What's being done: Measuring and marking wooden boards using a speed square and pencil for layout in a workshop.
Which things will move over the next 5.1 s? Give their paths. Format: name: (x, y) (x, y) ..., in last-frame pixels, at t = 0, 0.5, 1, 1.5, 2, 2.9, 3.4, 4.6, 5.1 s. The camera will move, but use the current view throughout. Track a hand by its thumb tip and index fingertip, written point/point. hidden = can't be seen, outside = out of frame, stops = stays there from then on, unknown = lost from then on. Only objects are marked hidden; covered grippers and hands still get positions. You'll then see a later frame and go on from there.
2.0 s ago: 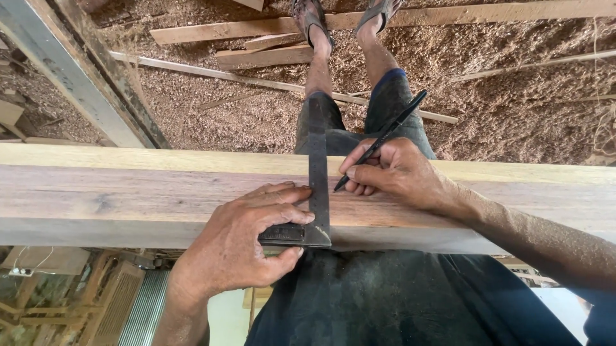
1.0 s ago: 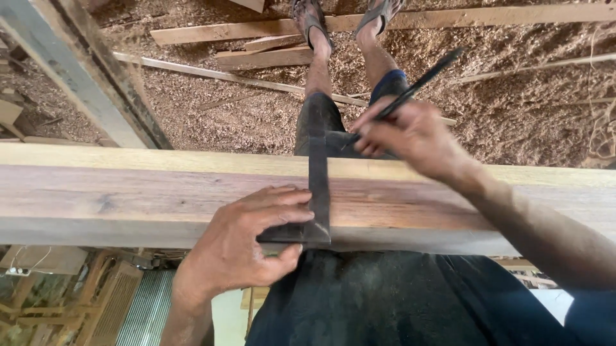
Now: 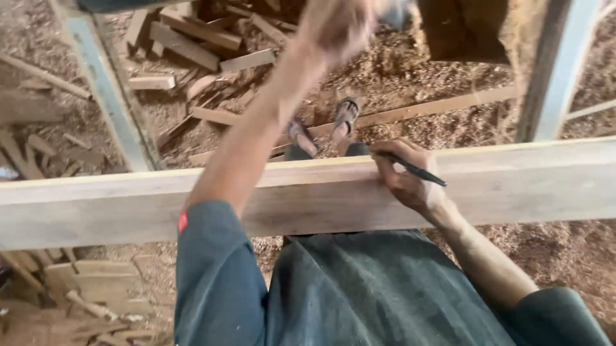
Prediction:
black pen: (411, 168) (422, 200) (400, 128) (325, 285) (405, 297) outside (346, 297) (431, 266) (385, 335)
long pale wooden board: (332, 200) (332, 200) (332, 200) (332, 200) (309, 186) (339, 197) (329, 180) (317, 167) (338, 173)
left hand: (401, 42)/(422, 28) (351, 58)/(333, 25) (369, 265)/(368, 236) (241, 215)/(207, 182) (263, 228)/(212, 187) (281, 233)/(292, 216) (275, 230)/(282, 205) (282, 211)/(261, 185) (284, 213)/(263, 194)
right hand: (368, 154)/(367, 147) (385, 157)/(383, 152) (418, 122)/(412, 116) (320, 226)/(317, 219) (414, 234)/(411, 225) (370, 300)/(360, 272) (332, 232)/(346, 213) (426, 208)/(424, 206) (361, 251)/(382, 257)

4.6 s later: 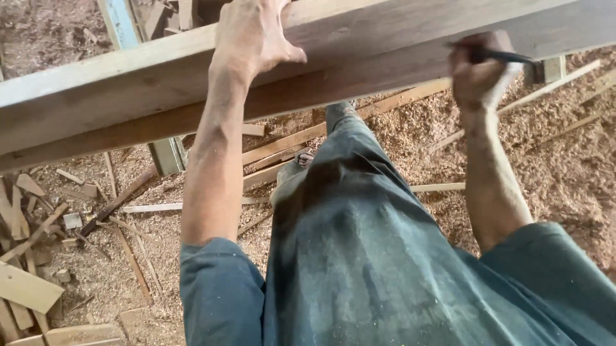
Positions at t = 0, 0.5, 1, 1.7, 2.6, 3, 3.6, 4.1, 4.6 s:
black pen: (496, 55) (480, 33) (430, 75) (394, 113) outside outside outside stops
long pale wooden board: (337, 38) (382, 30) (390, 56) (325, 94) (334, 31) outside outside (322, 14) (326, 17)
left hand: (308, 61)/(284, 21) (309, 75)/(287, 39) (310, 121)/(298, 93) (330, 110)/(331, 99) (310, 41)/(279, 41) (217, 61)/(172, 62) (154, 41)/(152, 117) (225, 94)/(209, 143) (183, 92)/(195, 86)
right hand: (464, 41)/(461, 38) (411, 41)/(442, 5) (390, 86)/(395, 76) (370, 110)/(387, 93) outside outside (282, 25)/(274, 33) (327, 29)/(313, 30) (211, 80)/(227, 67)

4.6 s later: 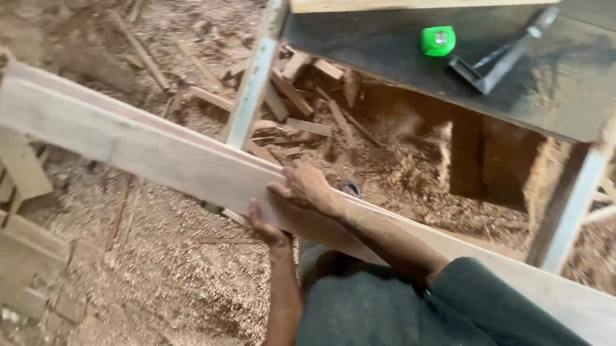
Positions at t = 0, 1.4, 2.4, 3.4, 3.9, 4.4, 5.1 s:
long pale wooden board: (361, 234) (230, 216) (130, 180) outside outside outside (40, 93)
left hand: (248, 201)/(259, 188) (49, 185)/(40, 190) outside outside outside outside/(12, 64) (23, 71)/(75, 79)
right hand: (271, 188)/(288, 179) (199, 211)/(197, 202) (114, 182)/(97, 134) outside (7, 123)/outside outside/(5, 101) outside/(9, 108)

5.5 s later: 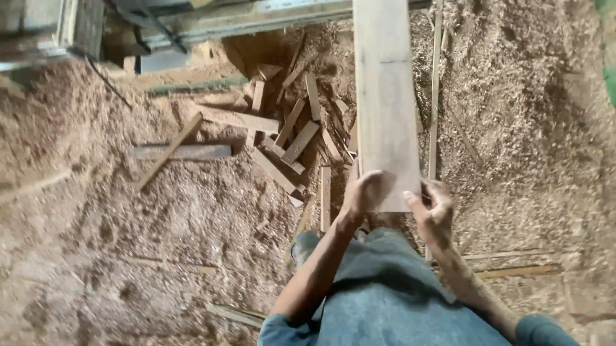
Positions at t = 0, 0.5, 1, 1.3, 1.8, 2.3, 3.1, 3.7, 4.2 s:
long pale wooden board: (384, 72) (338, 63) (376, 76) (383, 87) (304, 96) (255, 129) (293, 302) outside outside
left hand: (386, 172)/(366, 151) (323, 201)/(304, 172) (376, 212)/(349, 176) (384, 202)/(352, 176) (302, 192)/(298, 180) (245, 300)/(247, 278) outside/(296, 336) outside outside
right hand: (406, 193)/(414, 180) (356, 189)/(364, 180) (397, 183)/(404, 171) (413, 200)/(420, 188) (319, 230)/(331, 210) (281, 204)/(287, 202) outside (315, 323)/(315, 299) outside

